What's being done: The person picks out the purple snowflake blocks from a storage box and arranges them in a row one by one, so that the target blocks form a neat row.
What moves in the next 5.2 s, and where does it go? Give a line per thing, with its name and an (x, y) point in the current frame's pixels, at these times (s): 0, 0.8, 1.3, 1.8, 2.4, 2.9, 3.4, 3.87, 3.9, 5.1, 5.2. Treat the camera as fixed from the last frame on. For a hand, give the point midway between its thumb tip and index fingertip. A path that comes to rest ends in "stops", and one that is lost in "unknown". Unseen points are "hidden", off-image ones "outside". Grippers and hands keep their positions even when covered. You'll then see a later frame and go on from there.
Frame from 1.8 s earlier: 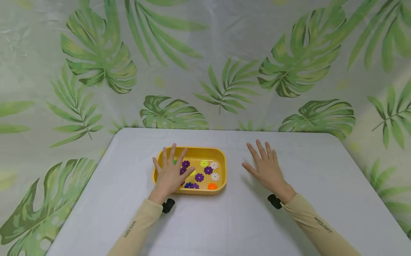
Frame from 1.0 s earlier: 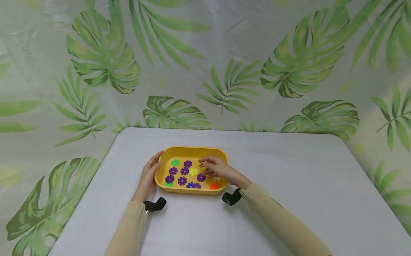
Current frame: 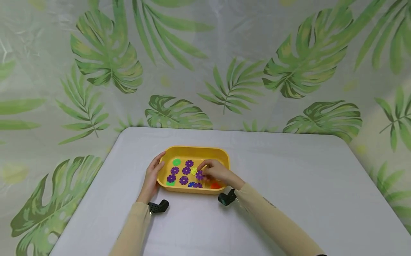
purple snowflake block: (200, 174) (241, 169) stops
purple snowflake block: (198, 186) (198, 186) (198, 186) (198, 186) (198, 185) (207, 172) (245, 161) (252, 172) stops
right hand: (203, 171) (246, 164) (236, 158) (199, 176) (200, 181) (209, 167) (247, 158) (255, 167) (256, 167) (210, 164) (210, 165)

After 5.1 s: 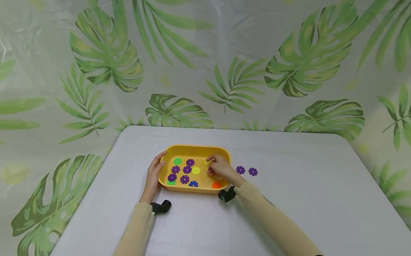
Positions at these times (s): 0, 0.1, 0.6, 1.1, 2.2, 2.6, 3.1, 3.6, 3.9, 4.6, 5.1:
purple snowflake block: (211, 170) (211, 170) (208, 171) (216, 163) (266, 173) stops
purple snowflake block: (184, 179) (184, 179) (184, 179) (184, 179) (184, 179) (184, 179) (184, 179) (184, 180) (185, 178) (234, 164) (275, 172)
right hand: (211, 163) (211, 164) (209, 167) (219, 159) (270, 167) (241, 157) (193, 169) (186, 176) (188, 174) (236, 160) (279, 168)

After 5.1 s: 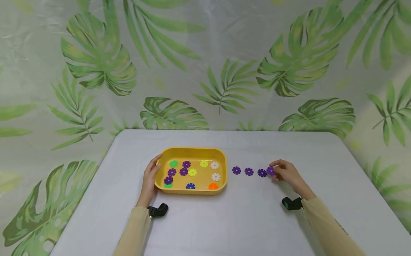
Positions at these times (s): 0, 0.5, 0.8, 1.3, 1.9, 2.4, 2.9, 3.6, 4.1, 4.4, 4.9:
purple snowflake block: (168, 181) (168, 181) (168, 181) (168, 181) (167, 181) (168, 178) (169, 174) (213, 162) (258, 162) (283, 170) (288, 175)
right hand: (273, 167) (273, 164) (242, 156) (183, 169) (170, 177) (169, 178) (172, 172) (215, 161) (259, 159) (285, 167) (288, 168)

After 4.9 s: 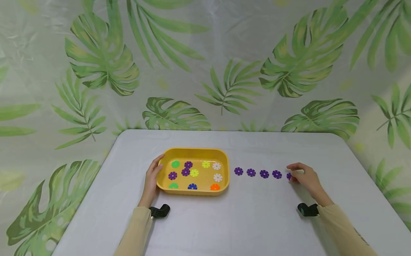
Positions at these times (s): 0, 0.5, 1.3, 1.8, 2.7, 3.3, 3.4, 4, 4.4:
purple snowflake block: (186, 172) (186, 172) (186, 172) (185, 172) (212, 158) (283, 166) (291, 170) (301, 177) (301, 177)
right hand: (290, 169) (241, 156) (185, 166) (187, 169) (214, 154) (284, 162) (292, 165) (298, 167) (268, 155)

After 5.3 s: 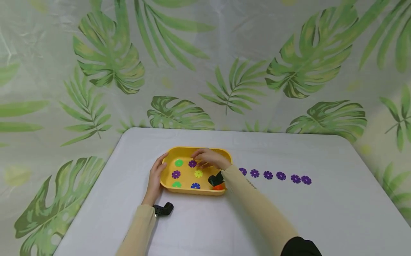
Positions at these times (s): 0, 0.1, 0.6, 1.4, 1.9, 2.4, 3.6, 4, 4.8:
purple snowflake block: (193, 164) (193, 164) (191, 165) (205, 159) (260, 158) (310, 176) (317, 181) stops
right hand: (197, 158) (195, 159) (192, 163) (206, 157) (259, 155) (310, 172) (241, 155) (194, 160) (178, 173)

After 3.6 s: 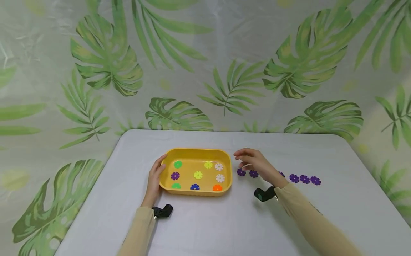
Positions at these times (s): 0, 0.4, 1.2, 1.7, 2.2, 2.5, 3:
purple snowflake block: (175, 176) (175, 176) (176, 175) (189, 165) (248, 157) (291, 167) (326, 180)
right hand: (239, 155) (193, 161) (177, 174) (189, 162) (249, 153) (291, 163) (326, 176)

